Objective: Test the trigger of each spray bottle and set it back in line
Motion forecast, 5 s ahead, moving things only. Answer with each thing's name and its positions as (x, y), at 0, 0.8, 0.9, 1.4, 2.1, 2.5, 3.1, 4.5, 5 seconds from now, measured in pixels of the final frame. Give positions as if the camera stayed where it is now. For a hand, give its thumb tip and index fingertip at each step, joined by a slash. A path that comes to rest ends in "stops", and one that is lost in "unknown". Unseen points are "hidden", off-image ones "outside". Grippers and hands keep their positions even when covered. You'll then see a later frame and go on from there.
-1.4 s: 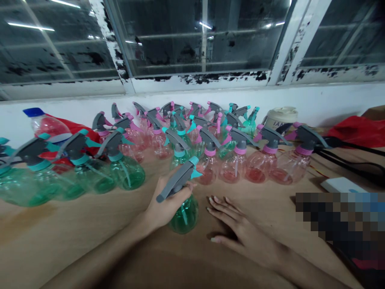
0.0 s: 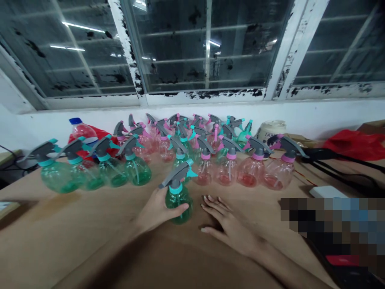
green spray bottle: (178, 197) (155, 173) (156, 171) (156, 167) stops
green spray bottle: (182, 160) (182, 160) (182, 160) (180, 166) (179, 211) (180, 213) hidden (183, 203) (183, 203)
left hand: (186, 203)/(184, 182) (160, 177)/(151, 163) (161, 174)/(153, 160) (160, 171)/(151, 158) (192, 193)/(185, 171) (186, 194)/(193, 181) unknown

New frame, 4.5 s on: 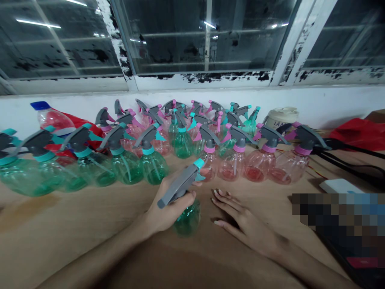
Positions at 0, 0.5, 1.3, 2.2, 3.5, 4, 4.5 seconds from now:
left hand: (194, 192)/(202, 186) (193, 193)/(200, 180) (193, 189)/(203, 178) (194, 189)/(195, 186) (194, 189)/(198, 183) (192, 190)/(193, 191) (193, 191)/(198, 183)

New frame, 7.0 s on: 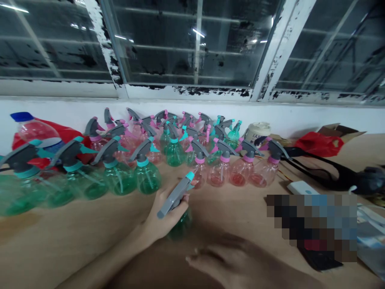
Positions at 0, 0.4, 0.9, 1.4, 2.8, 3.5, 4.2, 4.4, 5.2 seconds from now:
green spray bottle: (179, 216) (181, 203) (176, 175) (172, 171) stops
pink spray bottle: (199, 169) (199, 169) (199, 169) (199, 169) (210, 214) (188, 213) (190, 206) stops
left hand: (187, 196)/(190, 194) (188, 185)/(187, 173) (186, 161)/(183, 155) (176, 168)/(171, 153) (211, 221)/(215, 197) (191, 198)/(199, 188) (195, 194)/(199, 189) (194, 194)/(198, 192) (193, 194)/(198, 189)
right hand: outside/(185, 269) (205, 217)/(199, 204) (174, 186)/(186, 174) (173, 179)/(183, 169) unknown

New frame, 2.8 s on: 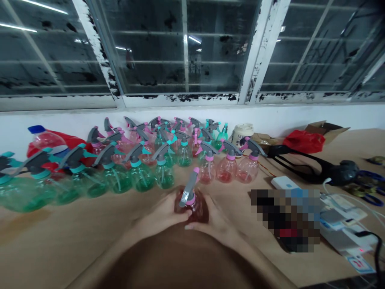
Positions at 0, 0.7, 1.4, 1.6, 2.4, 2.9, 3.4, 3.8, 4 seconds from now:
pink spray bottle: (192, 206) (174, 206) (176, 201) stops
left hand: (190, 210)/(195, 191) (175, 192)/(182, 183) (178, 189)/(183, 185) (178, 189)/(182, 187) (177, 189)/(182, 185) (181, 189)/(185, 180) (178, 189)/(181, 186) stops

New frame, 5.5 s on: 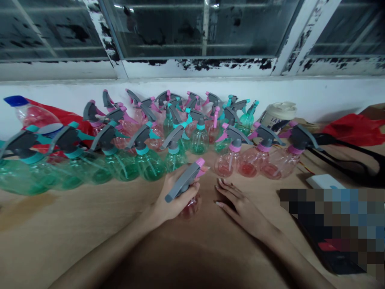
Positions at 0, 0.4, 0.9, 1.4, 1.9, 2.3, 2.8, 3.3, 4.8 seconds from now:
left hand: (198, 183)/(201, 178) (199, 182)/(205, 170) (195, 185)/(199, 178) (193, 184)/(198, 182) (195, 186)/(199, 180) (195, 186)/(201, 177) (194, 186)/(202, 182) (194, 186)/(195, 187) (197, 182)/(200, 176)

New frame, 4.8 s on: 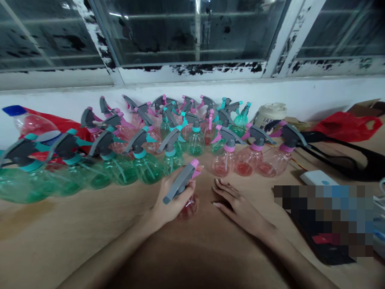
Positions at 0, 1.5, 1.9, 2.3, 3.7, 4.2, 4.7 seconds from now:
pink spray bottle: (186, 199) (198, 159) stops
pink spray bottle: (226, 158) (226, 160) (225, 158) (238, 176) (186, 204) stops
left hand: (193, 183)/(196, 177) (185, 214)/(188, 205) (198, 210)/(202, 204) (216, 202)/(216, 191) (189, 186)/(195, 179) (190, 193)/(193, 192) (189, 192)/(197, 184)
right hand: (217, 206)/(212, 189) (223, 164)/(225, 162) (222, 157)/(232, 145) (227, 180)/(241, 167) (218, 204)/(216, 186) (219, 203)/(216, 186) (222, 202)/(218, 185)

